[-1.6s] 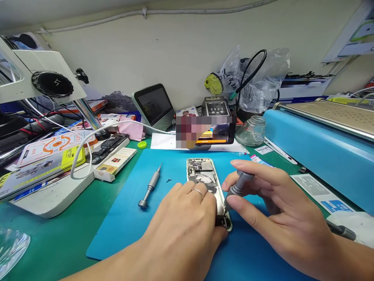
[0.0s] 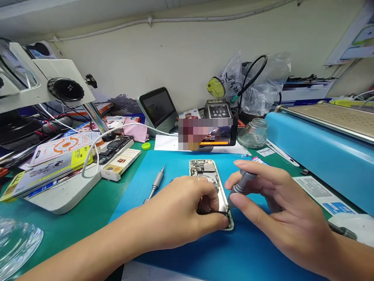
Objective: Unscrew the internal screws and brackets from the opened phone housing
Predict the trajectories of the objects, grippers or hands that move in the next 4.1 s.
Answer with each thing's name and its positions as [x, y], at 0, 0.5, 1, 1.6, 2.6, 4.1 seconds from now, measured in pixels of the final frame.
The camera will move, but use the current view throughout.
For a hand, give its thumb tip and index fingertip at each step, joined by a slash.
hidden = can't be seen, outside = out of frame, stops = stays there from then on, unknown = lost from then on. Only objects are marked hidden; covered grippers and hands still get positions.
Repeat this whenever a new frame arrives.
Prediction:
small black and silver SIM reader board: hidden [215, 191] [210, 175] [206, 170] [204, 168] [185, 175]
left hand: [231, 224]/[212, 219] [221, 192]/[204, 194] [217, 174]/[204, 175] [214, 164]/[205, 173] [213, 160]/[204, 170] [188, 162]/[184, 173]

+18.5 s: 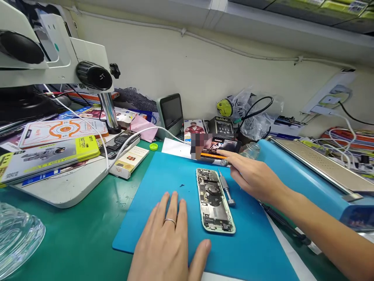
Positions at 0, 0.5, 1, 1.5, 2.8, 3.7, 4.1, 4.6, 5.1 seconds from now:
grey precision screwdriver: [217, 162] [231, 156] [236, 195] [239, 199] [235, 231] [237, 228] [236, 232] [237, 231] [230, 227]
left hand: [196, 234]/[183, 200] [212, 244]/[195, 206] [199, 242]/[189, 203] [199, 231]/[188, 190] [228, 262]/[211, 217] [230, 261]/[214, 217] [229, 260]/[214, 217] [231, 263]/[213, 216] [232, 259]/[215, 214]
right hand: [232, 165]/[218, 158] [236, 158]/[225, 154] [227, 190]/[223, 187] [227, 188]/[223, 190] [219, 220]/[213, 218] [219, 220]/[211, 216] [219, 223]/[210, 218] [221, 224]/[207, 213] [217, 214]/[205, 208]

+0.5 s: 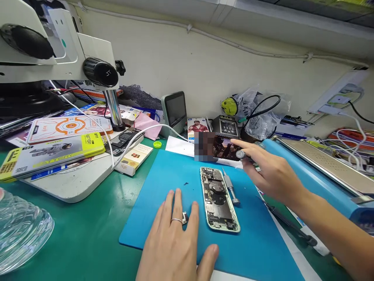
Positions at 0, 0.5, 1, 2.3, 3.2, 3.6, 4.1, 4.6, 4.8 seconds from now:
grey precision screwdriver: [237, 155] [243, 193] [246, 198] [240, 229] [243, 227] [241, 231] [243, 229] [236, 225] [233, 222]
left hand: [218, 241]/[200, 203] [204, 239]/[194, 201] [204, 228]/[193, 188] [234, 259]/[216, 215] [236, 259]/[219, 215] [235, 258]/[219, 215] [237, 260]/[219, 214] [238, 256]/[221, 212] [234, 252]/[219, 212]
right hand: [243, 157]/[231, 152] [233, 188]/[229, 185] [233, 187]/[230, 188] [225, 218]/[218, 216] [224, 218]/[216, 214] [225, 221]/[215, 216] [227, 222]/[212, 211] [222, 212]/[210, 206] [220, 210]/[211, 207]

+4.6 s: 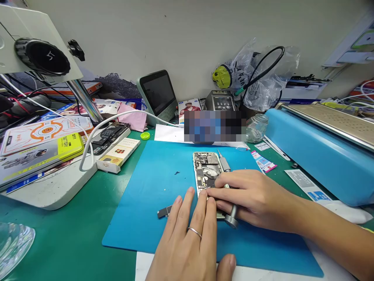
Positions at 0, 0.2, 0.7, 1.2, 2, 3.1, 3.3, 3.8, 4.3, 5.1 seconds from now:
grey precision screwdriver: [232, 212] [229, 209] [224, 205] [224, 206] [225, 204] [226, 206] [227, 206] [229, 204] [232, 207] hidden
left hand: [234, 248]/[215, 198] [228, 243]/[212, 199] [212, 234]/[213, 205] [209, 234]/[212, 209] [215, 236]/[213, 207] [217, 237]/[215, 206] [221, 238]/[215, 206] [220, 238]/[216, 205] [221, 240]/[218, 205] [231, 237]/[220, 204]
right hand: [216, 199]/[204, 193] [213, 198]/[205, 195] [208, 194]/[206, 193] [209, 195]/[204, 194] [209, 190]/[206, 191] [209, 193]/[204, 192] [211, 192]/[206, 194] stops

